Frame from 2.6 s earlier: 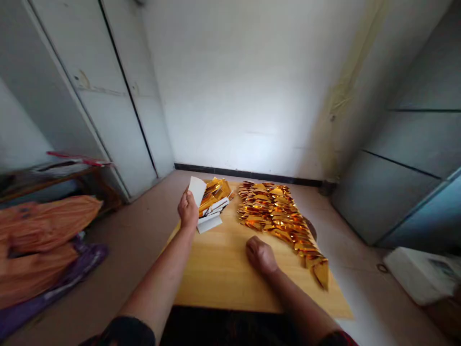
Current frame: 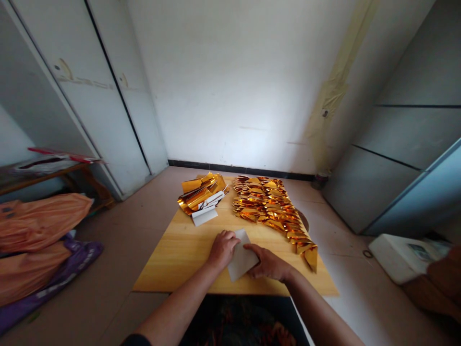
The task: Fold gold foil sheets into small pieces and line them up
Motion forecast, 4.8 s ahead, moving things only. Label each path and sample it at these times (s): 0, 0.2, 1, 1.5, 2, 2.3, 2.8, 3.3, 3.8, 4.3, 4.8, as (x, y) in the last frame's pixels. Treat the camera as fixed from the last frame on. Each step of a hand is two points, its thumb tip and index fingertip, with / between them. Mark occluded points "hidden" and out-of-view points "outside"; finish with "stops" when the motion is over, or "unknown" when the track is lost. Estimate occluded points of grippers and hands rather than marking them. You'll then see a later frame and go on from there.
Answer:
gold foil sheet with white back: (241, 256) (240, 254) (233, 242) (231, 241) (230, 241) (230, 241) (233, 241) (234, 237) stops
left hand: (235, 244)/(241, 244) (232, 248)/(241, 245) (221, 246)/(227, 236) (223, 247)/(229, 244) (221, 247)/(227, 242) (220, 246)/(226, 244) (231, 244)/(230, 243) (232, 250)/(237, 250) (227, 254)/(235, 254) stops
right hand: (253, 274)/(243, 250) (256, 270)/(245, 258) (238, 235)/(240, 237) (238, 234)/(240, 235) (238, 231)/(239, 233) (237, 232)/(239, 233) (238, 232)/(243, 228) (244, 241)/(244, 243) (241, 246)/(243, 245) (249, 243)/(244, 244) (255, 237)/(249, 239)

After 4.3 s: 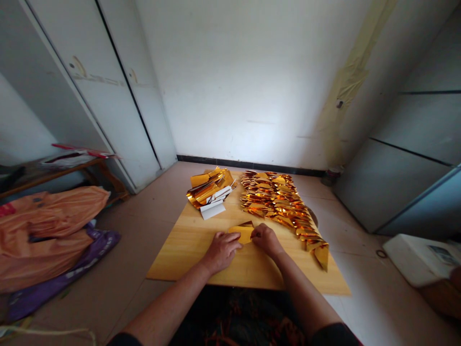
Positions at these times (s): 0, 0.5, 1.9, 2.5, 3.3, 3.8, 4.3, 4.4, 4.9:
left hand: (232, 249)/(243, 249) (232, 248)/(243, 248) (236, 239)/(237, 240) (237, 244)/(239, 235) (232, 247)/(235, 235) (234, 239)/(236, 235) (230, 235)/(233, 232) (230, 231)/(232, 231) (227, 229)/(232, 222)
right hand: (257, 238)/(252, 238) (263, 233)/(257, 234) (242, 231)/(240, 228) (251, 229)/(249, 223) (247, 245)/(249, 241) (245, 244)/(246, 237) (247, 230)/(245, 233) (246, 227)/(246, 230) (246, 225)/(247, 228)

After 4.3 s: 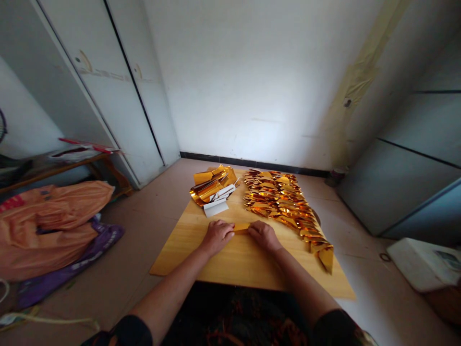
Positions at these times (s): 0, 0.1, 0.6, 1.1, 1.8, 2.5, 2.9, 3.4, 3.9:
left hand: (233, 234)/(236, 231) (233, 230)/(235, 229) (230, 228)/(235, 221) (230, 226)/(234, 216) (231, 225)/(236, 217) (233, 225)/(237, 220) (240, 228)/(240, 231) (233, 235)/(240, 236) (233, 236)/(238, 236)
right hand: (250, 230)/(248, 233) (249, 227)/(248, 229) (249, 224)/(250, 227) (250, 223)/(251, 225) (250, 222)/(250, 223) (249, 222)/(250, 222) (249, 223)/(250, 224) stops

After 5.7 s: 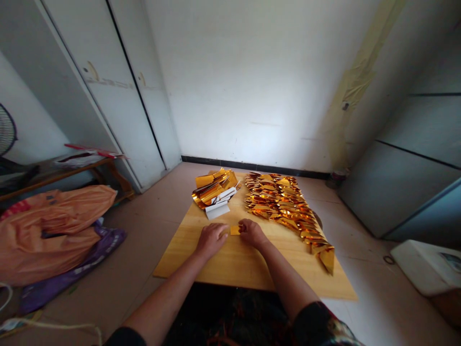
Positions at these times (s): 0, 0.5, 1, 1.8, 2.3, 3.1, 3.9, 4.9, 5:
gold foil sheet with white back: (234, 231) (237, 230) (242, 227) stops
left hand: (225, 234)/(229, 226) (232, 233)/(234, 225) (231, 233)/(234, 234) (231, 233)/(236, 228) (230, 234)/(237, 226) (237, 239)/(240, 240) (236, 235)/(235, 236) (235, 229)/(233, 234) (235, 230)/(233, 234)
right hand: (244, 234)/(237, 227) (247, 232)/(242, 226) (252, 232)/(248, 233) (254, 233)/(247, 230) (254, 233)/(247, 229) (249, 233)/(249, 233) (250, 235)/(249, 236) (253, 231)/(249, 229) (253, 231)/(250, 229)

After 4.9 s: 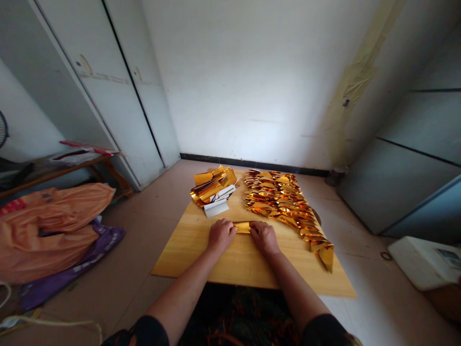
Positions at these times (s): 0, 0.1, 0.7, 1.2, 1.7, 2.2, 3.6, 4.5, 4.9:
left hand: (234, 228)/(232, 232) (234, 228)/(232, 232) (233, 230)/(232, 232) (239, 232)/(240, 234) (236, 237)/(239, 240) (234, 238)/(238, 240) (234, 238)/(238, 240) (236, 235)/(238, 236) (237, 237)/(239, 233)
right hand: (253, 229)/(249, 227) (252, 229)/(249, 227) (253, 229)/(251, 230) (253, 228)/(251, 230) (254, 227)/(251, 230) (250, 232)/(245, 233) (258, 233)/(253, 231) (247, 239)/(246, 240) (247, 245)/(245, 243)

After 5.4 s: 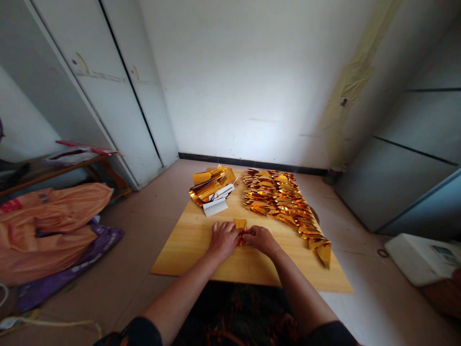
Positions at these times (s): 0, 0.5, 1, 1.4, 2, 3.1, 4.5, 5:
left hand: (236, 236)/(243, 230) (241, 236)/(243, 230) (234, 236)/(237, 236) (230, 244)/(236, 244) (237, 246)/(241, 243) (238, 246)/(242, 240) (239, 250)/(243, 241) (237, 246)/(244, 237)
right hand: (244, 236)/(246, 238) (244, 239)/(248, 238) (252, 234)/(249, 236) (255, 228)/(253, 229) (251, 239)/(248, 235) (250, 246)/(248, 241) (245, 239)/(242, 235) (244, 238)/(243, 237)

